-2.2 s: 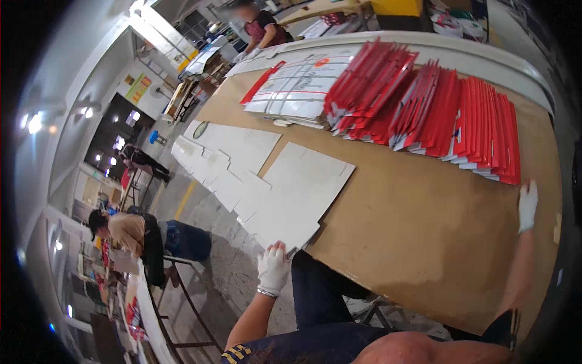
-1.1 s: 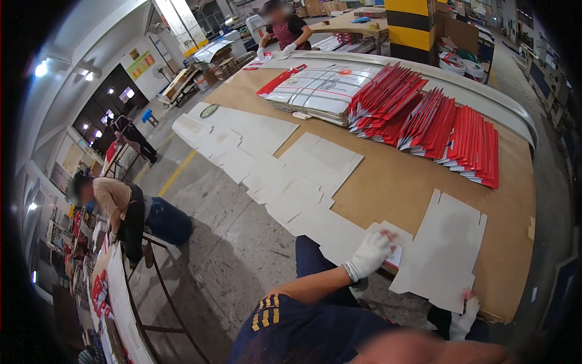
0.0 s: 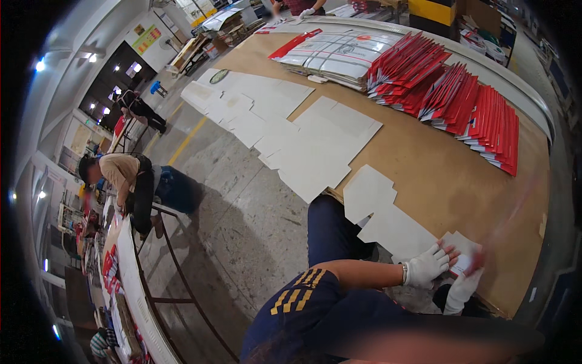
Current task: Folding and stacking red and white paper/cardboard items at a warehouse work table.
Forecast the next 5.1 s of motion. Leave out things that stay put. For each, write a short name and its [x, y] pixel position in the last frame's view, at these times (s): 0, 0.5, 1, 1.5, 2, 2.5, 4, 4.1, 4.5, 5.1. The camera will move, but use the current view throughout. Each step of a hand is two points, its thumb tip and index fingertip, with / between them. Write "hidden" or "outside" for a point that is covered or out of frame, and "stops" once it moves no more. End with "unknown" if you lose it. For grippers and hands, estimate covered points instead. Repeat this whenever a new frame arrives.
red and white cardboard box blank: [446, 248] [447, 227] [459, 223] [453, 234] [455, 231] [457, 230] [526, 216] [524, 207] [506, 153] hidden
red and white cardboard box blank: [320, 146] [320, 146] [320, 146] [320, 146] [320, 146] [320, 146] [320, 146] [320, 146] [316, 140] [413, 206]
left hand: [432, 286]/[452, 258] [374, 242]/[384, 236] [400, 233]/[406, 214] [366, 218]/[361, 183] [395, 225]/[407, 203] [404, 244]/[420, 220] [310, 207]/[305, 175] [305, 209]/[298, 177] [294, 197]/[294, 184] [366, 238]/[382, 209]
right hand: [466, 271]/[473, 262] [469, 267]/[472, 248] [455, 275]/[459, 249] [423, 272]/[430, 249] [434, 266]/[432, 247] [429, 264]/[426, 247] [540, 254]/[541, 249] [537, 236]/[537, 234] [514, 176]/[518, 173] [453, 265]/[451, 259]

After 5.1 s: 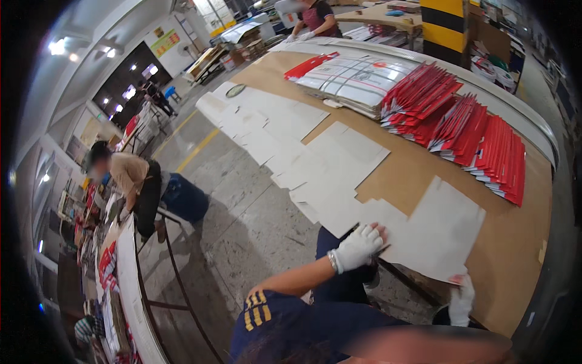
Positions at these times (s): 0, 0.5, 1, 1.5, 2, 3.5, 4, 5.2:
red and white cardboard box blank: [418, 232] [437, 256] [445, 255] [466, 278] [453, 248] [450, 247] [454, 249] [458, 247]
left hand: [371, 260]/[388, 234] [401, 252]/[407, 240] [425, 274]/[437, 258] [426, 309]/[452, 279] [378, 262]/[393, 255] [392, 230]/[394, 209] [403, 263]/[419, 242] [414, 253]/[421, 226]
right hand: [453, 290]/[451, 284] [458, 313]/[465, 307] [460, 316]/[475, 315] [474, 301]/[479, 297] [469, 292]/[473, 276] [432, 287]/[436, 267] [433, 284]/[431, 268] [434, 279]/[433, 265]

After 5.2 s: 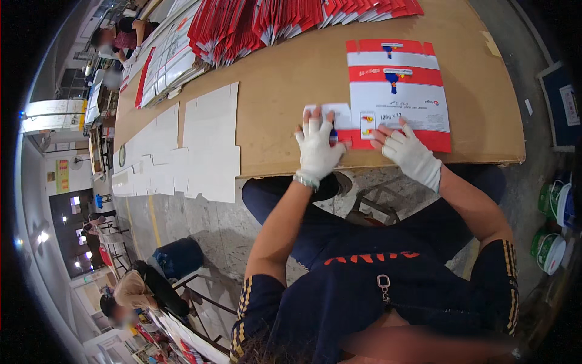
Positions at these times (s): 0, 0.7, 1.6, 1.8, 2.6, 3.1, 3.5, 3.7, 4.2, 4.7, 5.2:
red and white cardboard box blank: [391, 102] [451, 135] outside hidden hidden hidden hidden hidden hidden hidden hidden
red and white cardboard box blank: [209, 141] [209, 141] [206, 151] [214, 138] [374, 138] [385, 128] [396, 120] [420, 126] [375, 117] [383, 105] [388, 114]
left hand: [346, 144]/[330, 115] [398, 171]/[394, 148] [242, 204]/[222, 191] [236, 187]/[232, 177] [319, 176]/[321, 157] [374, 176]/[374, 168] [399, 161]/[399, 136] [420, 173]/[425, 141] [404, 196]/[403, 158] [317, 167]/[314, 163] [320, 195]/[314, 153]
right hand: [390, 154]/[375, 142] [412, 197]/[410, 184] [425, 9]/[424, 4] [462, 44]/[464, 34] [456, 166]/[452, 162] [454, 170]/[462, 149] [466, 156]/[478, 148] [449, 151]/[458, 141] [425, 141]/[420, 122] [441, 144]/[433, 120] [398, 176]/[386, 152]

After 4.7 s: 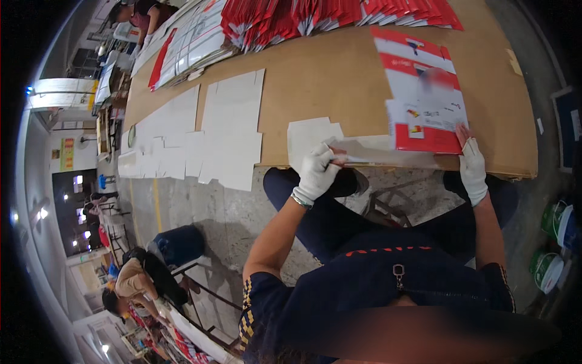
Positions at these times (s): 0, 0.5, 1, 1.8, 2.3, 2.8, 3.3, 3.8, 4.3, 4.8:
red and white cardboard box blank: [414, 109] [417, 119] [415, 119] [418, 115] [429, 122] [448, 130] [496, 75] [452, 13] [457, 8] [457, 8]
red and white cardboard box blank: [229, 127] [229, 127] [229, 127] [229, 127] [229, 127] [229, 127] [229, 127] [227, 129] [262, 126] [380, 140]
left hand: [343, 163]/[341, 158] [342, 191]/[343, 148] [326, 140]/[310, 130] [371, 163]/[375, 134] [383, 162]/[381, 129] [426, 179]/[429, 144] [258, 176]/[235, 155] [249, 193]/[232, 179] [306, 189]/[304, 183] [345, 167]/[341, 159]
right hand: [462, 153]/[457, 130] [420, 180]/[412, 155] [419, 176]/[410, 154] [415, 171]/[403, 157] [426, 188]/[415, 168] [439, 192]/[441, 179] [535, 98]/[532, 93] outside [328, 177]/[302, 164] [465, 169]/[460, 164]

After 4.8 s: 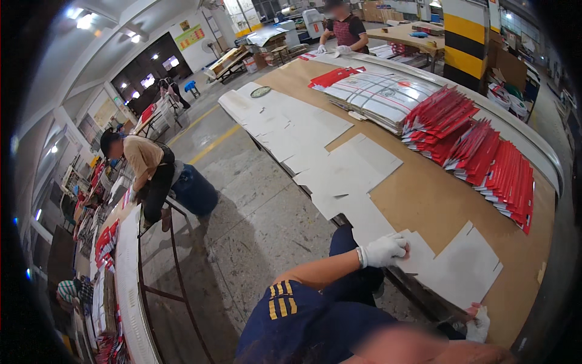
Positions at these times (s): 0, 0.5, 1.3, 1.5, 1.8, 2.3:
red and white cardboard box blank: [436, 264] [456, 269] [466, 293] [456, 286] [456, 262] [467, 260]
left hand: [400, 264]/[403, 256] [416, 284]/[427, 278] [435, 313]/[458, 294] [436, 311]/[460, 289] [400, 300]/[419, 282] [394, 263]/[399, 263]
right hand: [466, 320]/[465, 315] [460, 321]/[478, 312] [447, 311]/[450, 305] [463, 306]/[471, 299] [460, 303]/[466, 290] [465, 308]/[475, 292]

